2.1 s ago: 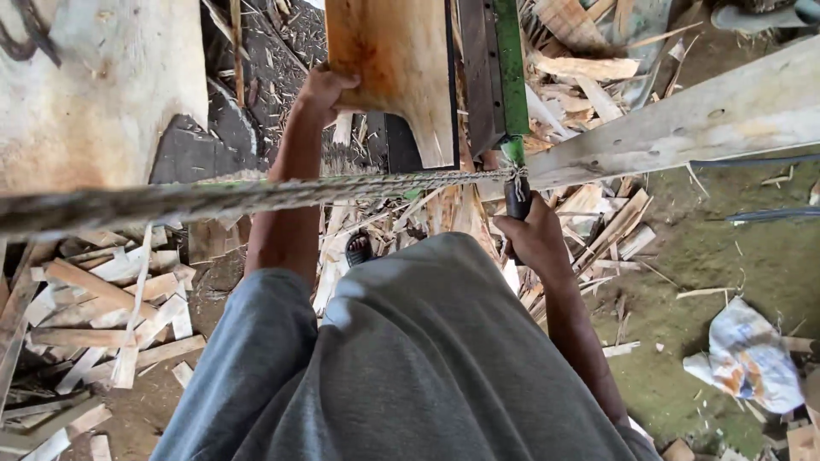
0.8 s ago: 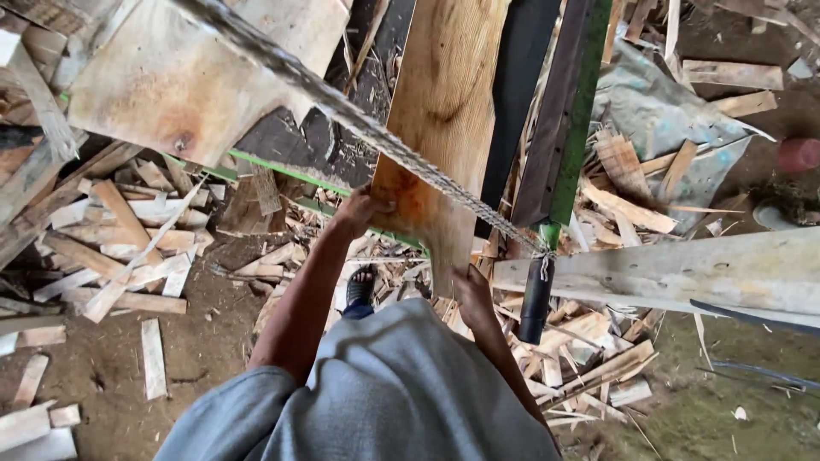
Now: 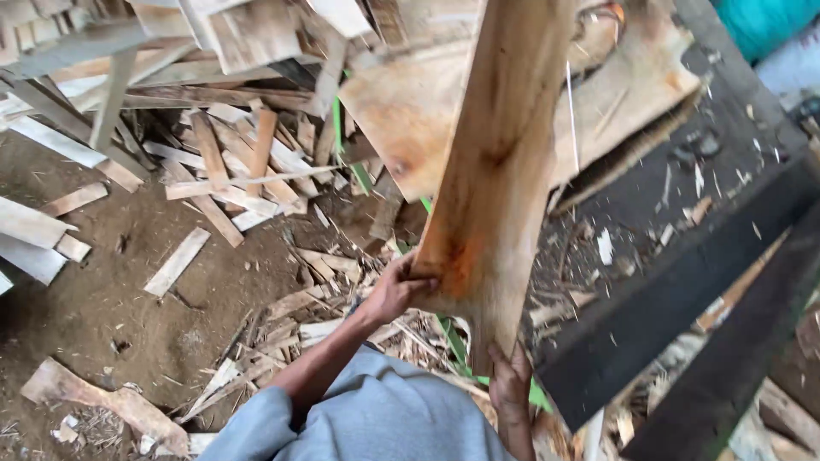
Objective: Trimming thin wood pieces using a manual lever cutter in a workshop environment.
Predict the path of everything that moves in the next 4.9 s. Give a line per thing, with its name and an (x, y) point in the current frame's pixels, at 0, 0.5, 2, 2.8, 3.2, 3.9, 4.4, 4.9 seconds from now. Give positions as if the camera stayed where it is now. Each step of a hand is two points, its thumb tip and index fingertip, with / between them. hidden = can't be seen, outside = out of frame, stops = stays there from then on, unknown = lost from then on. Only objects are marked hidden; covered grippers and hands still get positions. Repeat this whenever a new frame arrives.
green lever cutter arm with black handle: (737, 359) (737, 359) (737, 359) (737, 359) (737, 359) (737, 359) (737, 359) (681, 393)
long narrow veneer strip: hidden outside (446, 81) (563, 120) (648, 235) (634, 268) (648, 269) (552, 176)
left hand: (435, 287)/(443, 259) (346, 92)/(328, 78) (440, 175)/(436, 149) (504, 178)/(511, 179) (554, 276)/(555, 241) (581, 274)/(573, 281) (585, 293)/(580, 294) (509, 199)/(504, 208)
right hand: (493, 347)/(500, 325) (392, 160)/(403, 129) (499, 249)/(504, 247) (458, 238)/(491, 216) (527, 310)/(519, 299) (549, 352)/(539, 344) (560, 394)/(558, 375) outside

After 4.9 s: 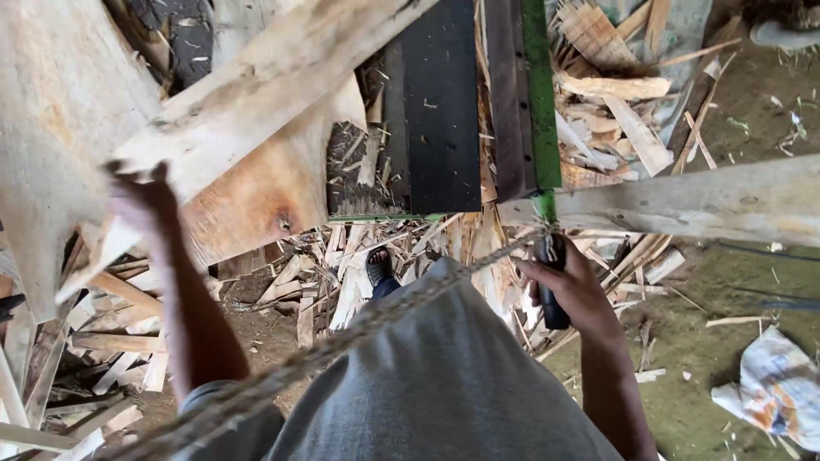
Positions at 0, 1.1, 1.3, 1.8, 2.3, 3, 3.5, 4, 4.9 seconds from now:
green lever cutter arm with black handle: (523, 109) (515, 106) (519, 125) (559, 141) (519, 134) (548, 127) (541, 134) (540, 128) (534, 124)
long narrow veneer strip: (263, 90) (262, 101) (281, 129) (298, 128) (263, 121) (417, 125) (440, 116) (456, 104) (465, 112)
left hand: (268, 152)/(283, 156) (315, 133)/(301, 123) (325, 144)/(316, 140) (331, 144)/(319, 144) (312, 129)/(300, 121) (398, 219)/(397, 214) (429, 178)/(420, 174) (445, 141)/(432, 128) (439, 136)/(440, 127)
right hand: (523, 259)/(533, 251) (520, 262)/(529, 252) (515, 262)/(526, 257) (561, 270)/(578, 252) (517, 266)/(528, 270) (531, 267)/(541, 258) (530, 266)/(546, 251) stops

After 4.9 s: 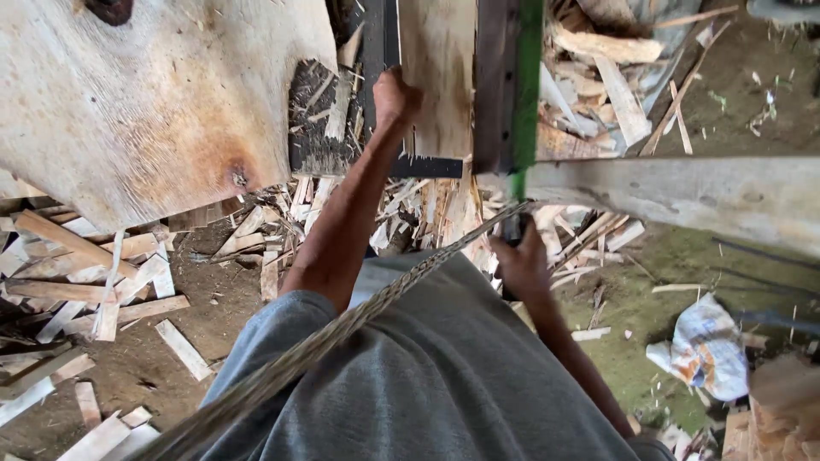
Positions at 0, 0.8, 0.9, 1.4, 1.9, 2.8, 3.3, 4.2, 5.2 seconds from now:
green lever cutter arm with black handle: (507, 90) (479, 95) (488, 92) (500, 70) (499, 88) (501, 100) (502, 93) (500, 106) (491, 111)
long narrow veneer strip: (437, 70) (324, 72) (328, 65) (328, 40) (368, 76) (331, 62) (292, 84) (225, 73) (255, 65)
left hand: (408, 96)/(409, 86) (326, 139)/(295, 118) (348, 132)/(296, 96) (370, 94)/(359, 92) (322, 90)/(330, 70) (279, 99)/(258, 79) (278, 148)/(308, 150) (212, 93)/(183, 98) (230, 90)/(194, 95)
right hand: (491, 239)/(507, 223) (471, 249)/(487, 233) (476, 248)/(494, 235) (487, 241)/(503, 233) (485, 246)/(504, 238) (487, 239)/(504, 226) (484, 235)/(502, 229) (486, 242)/(502, 224) (482, 234)/(502, 205)

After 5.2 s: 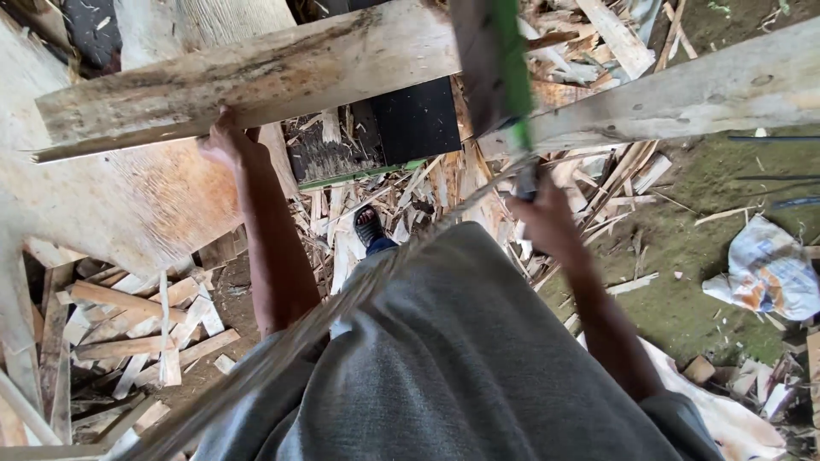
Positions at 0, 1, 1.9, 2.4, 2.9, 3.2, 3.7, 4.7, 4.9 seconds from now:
green lever cutter arm with black handle: (493, 70) (515, 33) (521, 44) (515, 21) (517, 16) (506, 19) (506, 15) (492, 28) (491, 31)
long narrow veneer strip: (250, 79) (331, 87) (397, 49) (415, 26) (430, 16) (429, 10) (428, 7) (432, 15) (418, 12)
left hand: (230, 109)/(198, 122) (337, 182)/(325, 177) (394, 99)/(360, 65) (405, 77)/(373, 41) (409, 58)/(381, 14) (407, 51)/(382, 6) (414, 45)/(382, 9) (415, 52)/(386, 13) (403, 53)/(383, 20)
right hand: (508, 199)/(522, 166) (527, 195)/(533, 190) (523, 192)/(537, 182) (523, 192)/(537, 181) (523, 189)/(536, 171) (517, 189)/(530, 168) (517, 187)/(532, 165) (493, 195)/(506, 181) (492, 190)/(506, 179)

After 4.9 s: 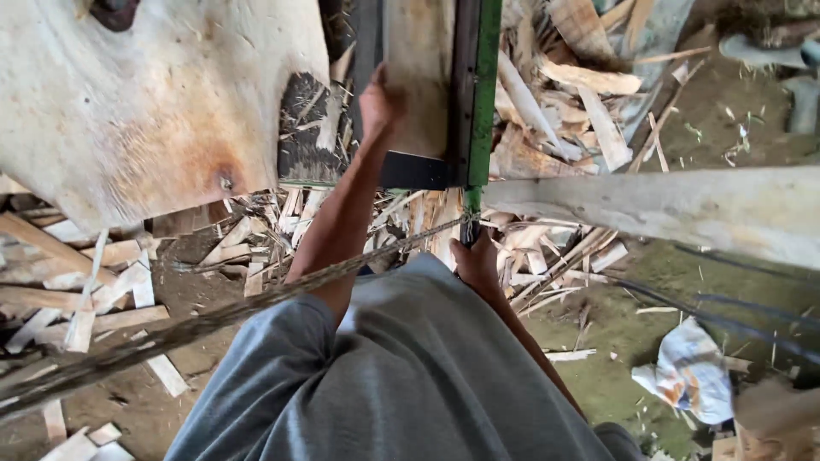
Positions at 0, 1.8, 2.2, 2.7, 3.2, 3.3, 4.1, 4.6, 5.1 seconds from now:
green lever cutter arm with black handle: (477, 102) (437, 6) outside (349, 93) stops
large veneer sheet with oval hole: (121, 100) (121, 100) (131, 79) (98, 88) (142, 95) (146, 93) (211, 129) (223, 116) (251, 124)
left hand: (397, 101)/(385, 69) outside (135, 205)/(137, 206) (136, 245)/(133, 222) (157, 234)/(170, 224) (164, 234)/(178, 227) (213, 263)/(224, 266) (238, 265)/(247, 264) (120, 238)/(61, 236)
right hand: (453, 241)/(469, 234) (530, 214)/(541, 216) (521, 213)/(544, 214) (352, 202)/(369, 189) (306, 176)/(329, 167) (293, 169)/(314, 158) (348, 214)/(360, 208) (374, 191)/(375, 185) (386, 201)/(408, 186)

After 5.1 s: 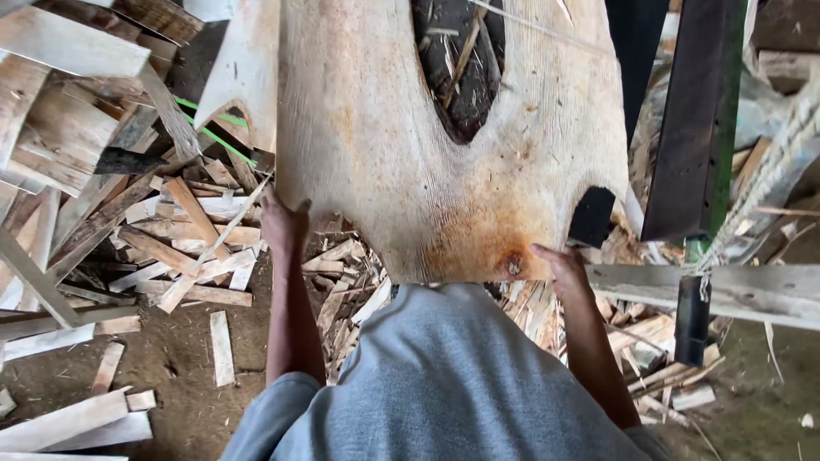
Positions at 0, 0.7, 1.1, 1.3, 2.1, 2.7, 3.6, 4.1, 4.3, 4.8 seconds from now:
large veneer sheet with oval hole: (442, 147) (442, 155) (434, 147) (394, 145) (328, 141) (346, 120) (317, 97) (279, 101) (262, 86) (282, 132)
veneer half-sheet with orange knot: hidden hidden hidden hidden (404, 141) (519, 107) (504, 92) (406, 90) (399, 90) (383, 40)
left hand: (308, 200)/(271, 181) (388, 180)/(365, 148) (437, 181)/(438, 155) (439, 177)/(434, 154) (447, 187)/(443, 162) (404, 182)/(398, 154) (274, 164)/(267, 163) (278, 173)/(274, 167) (273, 176)/(269, 172) (280, 205)/(281, 201)
right hand: (533, 248)/(547, 243) (535, 238)/(541, 231) (507, 236)/(514, 234) (457, 234)/(460, 230) (417, 235)/(426, 249) (529, 228)/(530, 219) (517, 234)/(519, 217) (445, 200)/(448, 186) (441, 194)/(444, 182) (413, 139)/(428, 133)

